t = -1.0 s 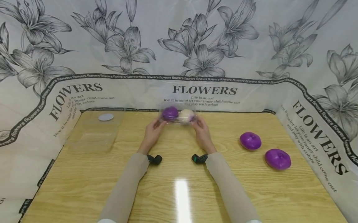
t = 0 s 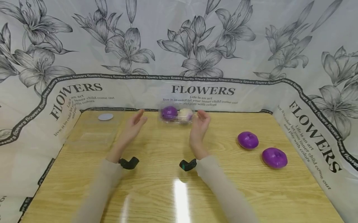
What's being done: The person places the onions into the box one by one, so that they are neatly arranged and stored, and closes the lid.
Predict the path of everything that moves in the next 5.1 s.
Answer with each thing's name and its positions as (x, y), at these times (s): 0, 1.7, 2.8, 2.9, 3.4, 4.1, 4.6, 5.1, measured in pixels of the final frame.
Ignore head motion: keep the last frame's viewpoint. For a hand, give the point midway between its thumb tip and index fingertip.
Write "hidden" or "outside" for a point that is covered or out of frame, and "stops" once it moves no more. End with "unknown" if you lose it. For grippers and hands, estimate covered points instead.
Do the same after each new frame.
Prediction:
clear clamshell box with oval sticker: (98, 130) (100, 136) (136, 162) (140, 163) (168, 164) (178, 157) stops
right hand: (200, 114) (121, 145) (167, 172) (173, 175) (205, 178) (213, 172) (211, 167) (209, 157)

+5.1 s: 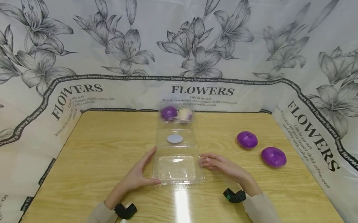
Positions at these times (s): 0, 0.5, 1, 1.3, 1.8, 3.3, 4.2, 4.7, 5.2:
purple onion: (247, 140) (247, 140) (247, 140) (247, 140) (246, 139) (241, 137) (230, 128) (221, 125) (208, 128)
right hand: (208, 157) (225, 134) (254, 127) (258, 129) (253, 134) (248, 133) (236, 127) (227, 124) (213, 128)

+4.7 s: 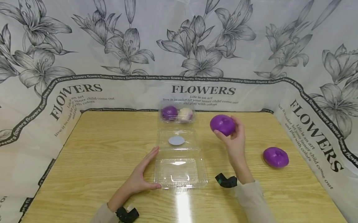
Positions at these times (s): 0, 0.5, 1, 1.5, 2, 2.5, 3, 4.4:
purple onion: (223, 125) (209, 129) (188, 140) (173, 155) (168, 162) (170, 165) stops
right hand: (228, 124) (214, 128) (193, 140) (179, 154) (173, 161) (173, 164) (174, 163) (242, 133)

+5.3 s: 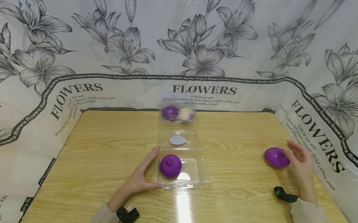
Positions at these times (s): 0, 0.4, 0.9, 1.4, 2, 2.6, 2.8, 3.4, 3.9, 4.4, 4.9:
purple onion: (277, 157) (277, 157) (277, 158) (277, 157) (274, 155) (260, 146) (254, 144) (236, 140) (224, 140) (211, 146) (196, 160)
right hand: (291, 144) (292, 148) (284, 154) (282, 154) (279, 150) (264, 143) (259, 141) (241, 138) (229, 139) (215, 146) (199, 159)

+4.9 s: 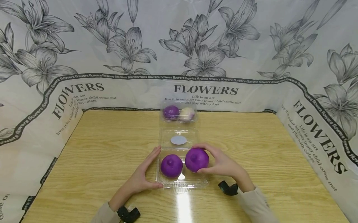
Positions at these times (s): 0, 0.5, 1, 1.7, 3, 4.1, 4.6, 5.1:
purple onion: (197, 160) (194, 166) (193, 171) stops
right hand: (200, 159) (196, 166) (196, 170) (197, 171) (208, 142) (207, 151) stops

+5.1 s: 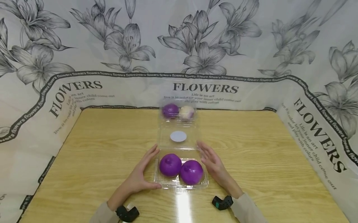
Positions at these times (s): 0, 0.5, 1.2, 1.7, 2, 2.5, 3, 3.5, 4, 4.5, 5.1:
clear clamshell box with oval sticker: (180, 155) (180, 155) (180, 156) (180, 155) (180, 154) (180, 153) (180, 152) (180, 156) (181, 165) (180, 163) (180, 162)
left hand: (166, 168) (166, 169) (166, 170) (166, 170) (166, 169) (165, 168) (164, 166) (163, 166) (164, 166) (164, 164) (163, 161)

